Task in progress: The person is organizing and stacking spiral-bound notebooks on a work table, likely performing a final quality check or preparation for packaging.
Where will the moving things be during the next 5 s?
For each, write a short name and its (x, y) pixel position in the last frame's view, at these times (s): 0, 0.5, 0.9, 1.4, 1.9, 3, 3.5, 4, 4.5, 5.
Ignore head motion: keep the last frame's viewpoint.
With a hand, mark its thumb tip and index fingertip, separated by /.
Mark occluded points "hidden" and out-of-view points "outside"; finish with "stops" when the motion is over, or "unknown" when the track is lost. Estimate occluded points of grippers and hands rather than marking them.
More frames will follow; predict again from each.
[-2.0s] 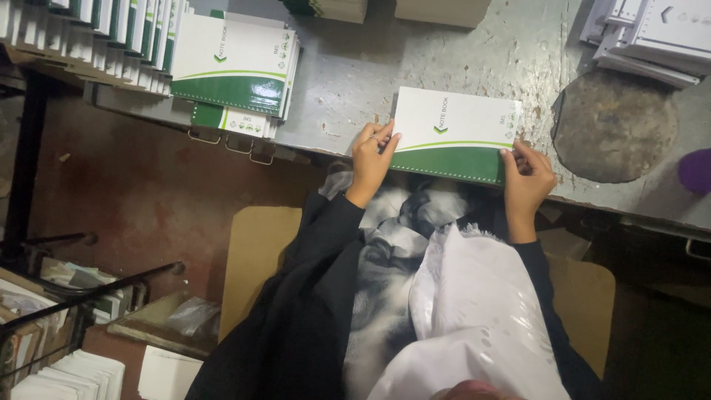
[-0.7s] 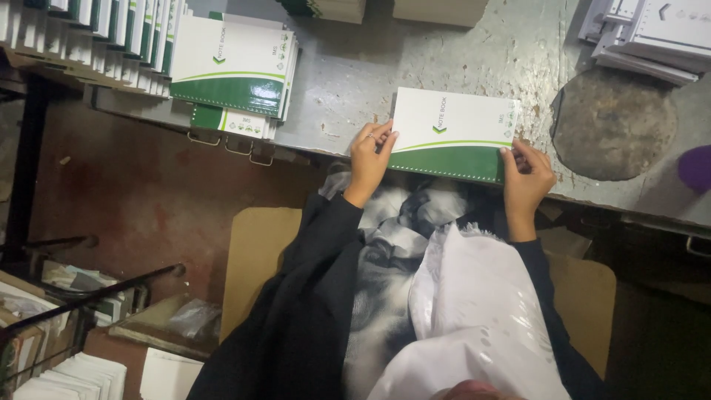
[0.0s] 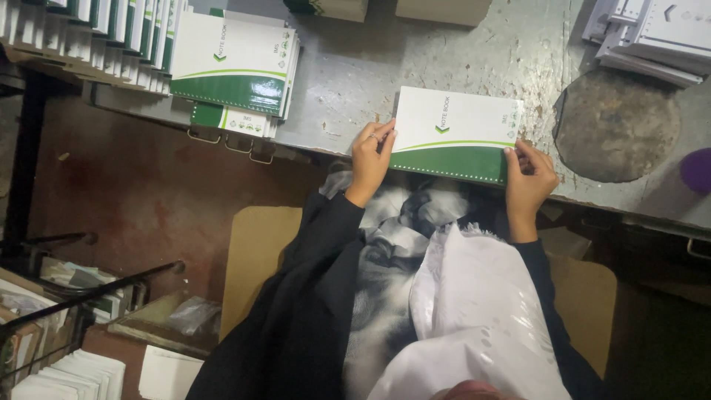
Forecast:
green and white notebook: (455, 134) (456, 134) (457, 134) (457, 133) (455, 133) (452, 131) (452, 136) (445, 169) (449, 142) (446, 143)
left hand: (394, 132)/(395, 119) (395, 131)/(395, 118) (396, 132)/(396, 119) (394, 130)/(395, 118) (381, 137)/(378, 128) (427, 159)/(434, 175) (403, 160)/(413, 171) (405, 178)/(401, 175) (386, 160)/(379, 142) (380, 149)/(378, 131)
right hand: (507, 150)/(518, 143) (513, 149)/(517, 142) (514, 149)/(518, 141) (513, 148)/(518, 141) (528, 154)/(532, 143) (462, 121)/(463, 87) (462, 131)/(462, 96) (455, 162)/(463, 122) (496, 165)/(508, 147) (493, 162)/(502, 148)

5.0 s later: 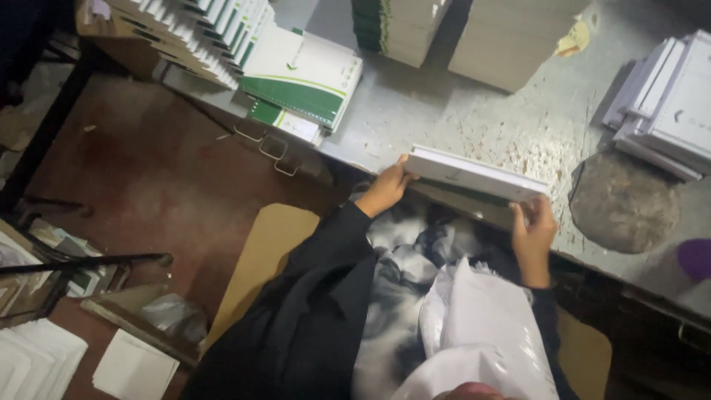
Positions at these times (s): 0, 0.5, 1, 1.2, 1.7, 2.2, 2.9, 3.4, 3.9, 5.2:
green and white notebook: (475, 181) (460, 172) (336, 106) (311, 84) (313, 83) (305, 85) stops
green and white front cover: hidden outside outside outside outside outside (382, 72) (429, 154) (407, 134) (397, 125)
white punched back cover: hidden outside outside outside outside outside outside outside (552, 140) (526, 181)
left hand: (416, 173)/(417, 158) (410, 168)/(412, 154) (261, 109)/(294, 116) (255, 109)/(268, 116) (266, 114)/(268, 113) (256, 112)/(261, 117) (324, 158)/(284, 115) (377, 146)/(379, 134) (405, 168)/(387, 153) (459, 206)/(461, 196)
right hand: (517, 205)/(527, 194) (481, 181)/(496, 177) (346, 119)/(354, 116) (308, 92)/(322, 96) (316, 93)/(332, 107) (408, 12)/outside (386, 111)/(374, 105) outside (556, 192)/(543, 191) (609, 213)/(618, 203)

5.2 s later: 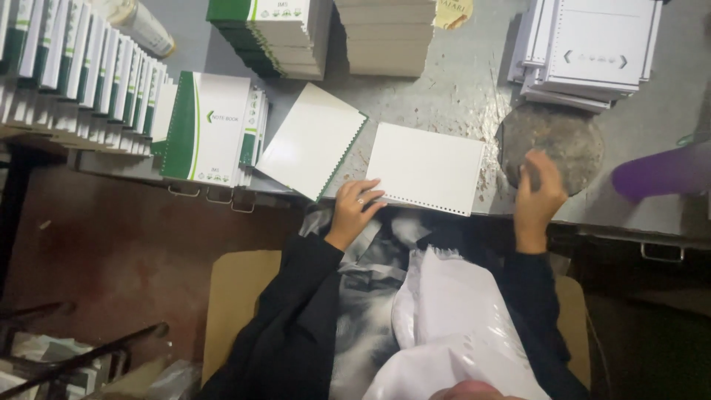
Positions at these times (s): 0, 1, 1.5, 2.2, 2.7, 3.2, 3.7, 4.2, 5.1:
white punched back cover: (425, 168) (422, 164) (368, 178) (368, 178) (368, 178) (368, 178) (368, 178) hidden hidden
bundle of printed inner pages: (600, 39) (602, 34) (620, 8) (384, 231) (410, 179) (420, 192) (419, 183) (417, 173) (417, 173)
left hand: (388, 203)/(385, 193) (390, 204)/(386, 184) (381, 218)/(370, 197) (340, 221)/(350, 209) (353, 185)/(357, 162) (367, 185)/(369, 166) (363, 178)/(359, 167) (369, 185)/(363, 172) (370, 183)/(362, 170)
right hand: (524, 167)/(527, 156) (557, 76)/(560, 76) (647, 25)/(635, 37) (421, 272)/(408, 266) (451, 194)/(453, 177) (465, 191)/(462, 187) (465, 189)/(470, 182) (460, 197)/(473, 183) (460, 198)/(469, 183)

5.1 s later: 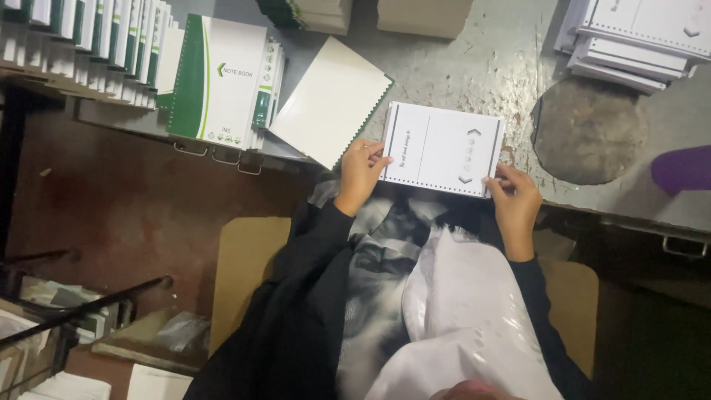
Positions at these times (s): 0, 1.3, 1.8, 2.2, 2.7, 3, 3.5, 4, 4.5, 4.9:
green and white front cover: (330, 102) (330, 102) (330, 102) (330, 102) (330, 102) (330, 102) (330, 102) (333, 104) (373, 109) (398, 133)
bundle of printed inner pages: (442, 149) (442, 151) (443, 152) (445, 152) (444, 152) (444, 153) (441, 174) stops
left hand: (391, 157)/(383, 142) (391, 158)/(383, 142) (389, 157)/(383, 141) (389, 155)/(383, 142) (388, 153)/(383, 143) (388, 152)/(383, 143) (358, 187)/(344, 124) (324, 155)/(336, 135) (326, 170)/(320, 156) (388, 215)/(376, 179)
right hand: (487, 180)/(500, 165) (489, 176)/(499, 167) (490, 177)/(499, 168) (491, 177)/(499, 167) (492, 176)/(499, 168) (492, 175)/(498, 168) (502, 177)/(508, 165) (524, 182)/(528, 166) (488, 190)/(489, 165) (450, 207)/(492, 181)

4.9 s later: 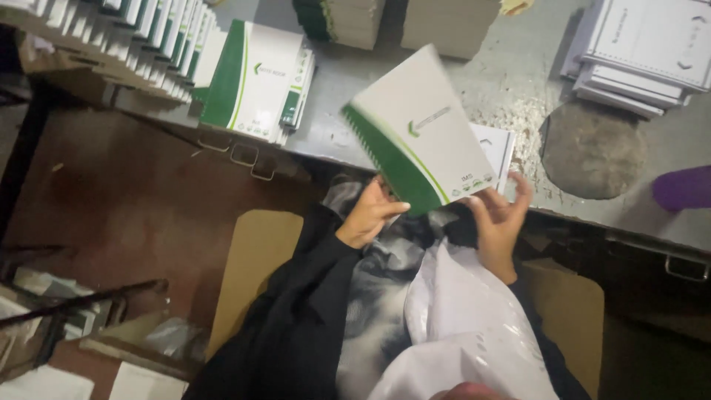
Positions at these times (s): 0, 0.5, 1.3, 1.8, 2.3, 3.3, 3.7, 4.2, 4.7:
green and white front cover: (420, 133) (455, 157) stops
left hand: (409, 207)/(399, 172) (386, 157)/(385, 143) (403, 153)/(400, 138) (404, 154)/(401, 139) (400, 153)/(398, 141) (403, 153)/(400, 143) (403, 153)/(401, 142) (394, 152)/(388, 143) (404, 169)/(406, 182)
right hand: (471, 198)/(512, 174) (514, 180)/(524, 166) (496, 176)/(510, 164) (497, 176)/(510, 164) (497, 176)/(510, 165) (499, 175)/(511, 165) (500, 175)/(512, 165) (521, 176)/(528, 169) (494, 195)/(487, 199)

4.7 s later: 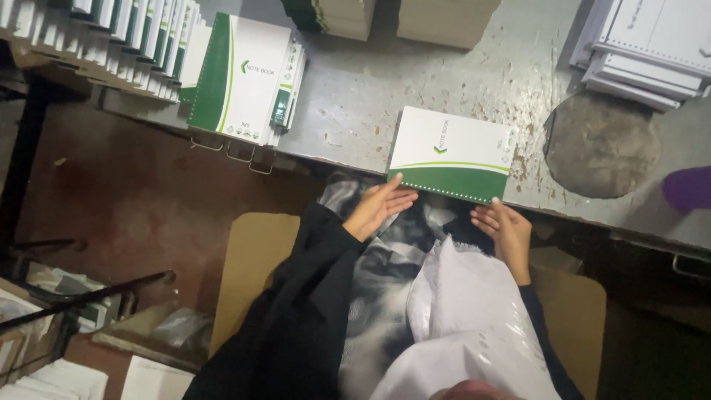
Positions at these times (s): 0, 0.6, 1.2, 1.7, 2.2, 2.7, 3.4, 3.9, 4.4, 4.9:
green and white front cover: (452, 156) (435, 183) (453, 153) (451, 152) (327, 138) (242, 71) (238, 73) (242, 74) (217, 74) (217, 74)
green and white front cover: hidden hidden hidden hidden outside outside outside outside outside (320, 167)
left hand: (400, 174)/(402, 186) (390, 198)/(388, 199) (383, 155)/(384, 142) (384, 152)/(383, 139) (262, 156)/(259, 156) (187, 80)/(174, 67) (178, 85)/(166, 70) (175, 86)/(163, 75) (183, 89)/(166, 67) (310, 186)/(306, 156)
right hand: (494, 199)/(487, 203) (484, 209)/(491, 203) (503, 176)/(509, 163) (496, 173)/(500, 166) (374, 171)/(383, 149) (278, 101)/(288, 91) (271, 105)/(284, 93) (282, 81)/(290, 90) outside (319, 170)/(291, 167)

